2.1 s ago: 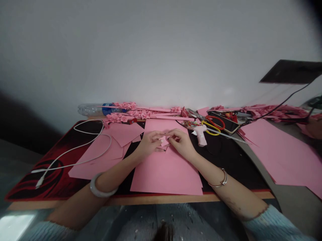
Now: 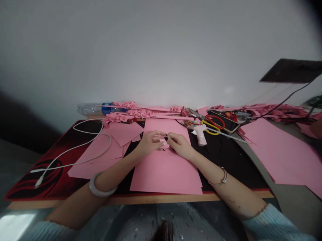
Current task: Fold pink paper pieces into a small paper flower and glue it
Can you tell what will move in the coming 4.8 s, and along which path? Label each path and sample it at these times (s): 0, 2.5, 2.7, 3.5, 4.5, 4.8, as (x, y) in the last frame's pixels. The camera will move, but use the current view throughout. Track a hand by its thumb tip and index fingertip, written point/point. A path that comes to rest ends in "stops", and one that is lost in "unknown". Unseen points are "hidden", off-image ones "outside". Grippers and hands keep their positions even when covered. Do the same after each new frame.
left hand: (167, 143)/(166, 135) (163, 140)/(165, 144) (161, 140)/(165, 139) (161, 131)/(164, 134) (165, 138)/(161, 148) (165, 139)/(161, 148)

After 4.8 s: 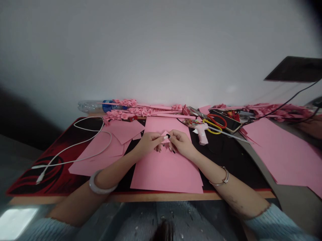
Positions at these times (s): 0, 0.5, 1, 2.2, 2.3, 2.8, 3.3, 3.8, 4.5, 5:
left hand: (166, 137)/(162, 147) (166, 138)/(162, 147) (164, 136)/(158, 147) (163, 135)/(161, 142) (163, 135)/(162, 142) (162, 135)/(161, 143) (161, 135)/(159, 143) (166, 138)/(164, 151) (163, 134)/(165, 133) (164, 138)/(167, 137)
right hand: (168, 135)/(171, 141) (167, 135)/(171, 141) (165, 138)/(168, 140) (168, 134)/(169, 139) (168, 135)/(168, 139) (166, 135)/(168, 142) (167, 138)/(170, 144) (166, 139)/(167, 149) (169, 135)/(170, 139) (169, 138)/(166, 133)

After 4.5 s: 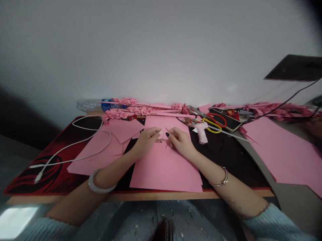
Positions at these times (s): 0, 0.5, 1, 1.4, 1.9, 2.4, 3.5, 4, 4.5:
left hand: (162, 133)/(165, 132) (163, 137)/(167, 136) (161, 135)/(166, 134) (162, 134)/(166, 129) (163, 135)/(166, 132) (166, 136)/(167, 130) (163, 132)/(164, 128) (164, 134)/(165, 130) (168, 140)/(168, 135)
right hand: (169, 134)/(169, 138) (168, 137)/(166, 132) (171, 137)/(165, 128) (171, 135)/(166, 127) (173, 135)/(166, 128) (173, 133)/(167, 130) (171, 138)/(161, 130) (172, 135)/(165, 130) (167, 136)/(172, 142)

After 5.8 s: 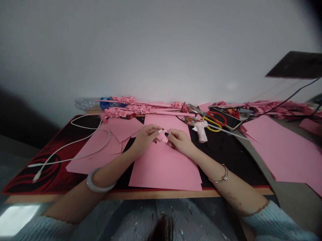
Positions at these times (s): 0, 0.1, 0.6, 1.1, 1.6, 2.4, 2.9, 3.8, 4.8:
left hand: (161, 131)/(162, 130) (161, 132)/(164, 131) (162, 134)/(165, 131) (163, 136)/(165, 135) (159, 135)/(162, 139) (163, 130)/(162, 140) (164, 133)/(161, 144) (163, 135)/(159, 146) (164, 140)/(160, 145)

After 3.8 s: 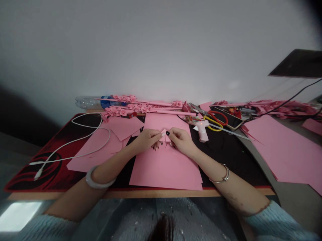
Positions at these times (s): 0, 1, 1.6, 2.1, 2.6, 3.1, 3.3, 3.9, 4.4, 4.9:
left hand: (163, 134)/(159, 145) (165, 139)/(161, 144) (165, 134)/(163, 140) (166, 132)/(167, 135) (166, 133)/(168, 134) (168, 133)/(165, 138) (166, 132)/(165, 137) (167, 134)/(167, 138) stops
right hand: (167, 132)/(172, 140) (167, 132)/(172, 140) (168, 133)/(169, 139) (166, 136)/(167, 127) (170, 133)/(170, 135) (168, 132)/(171, 135) (165, 138)/(168, 134) (168, 132)/(170, 135) stops

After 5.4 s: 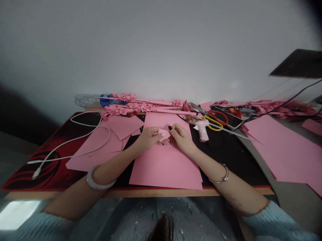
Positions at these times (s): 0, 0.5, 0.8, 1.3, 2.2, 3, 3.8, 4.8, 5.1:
left hand: (167, 134)/(168, 137) (168, 134)/(168, 135) (168, 133)/(167, 135) (164, 131)/(164, 136) (165, 131)/(165, 134) (167, 133)/(164, 135) (167, 135)/(166, 129) (160, 125)/(162, 128) (163, 131)/(163, 128)
right hand: (170, 128)/(172, 134) (168, 130)/(170, 137) (170, 128)/(173, 134) (171, 127)/(173, 129) (168, 135)/(171, 137) (167, 136)/(167, 136) (168, 132)/(173, 138) (169, 133)/(167, 132) (166, 135)/(166, 129)

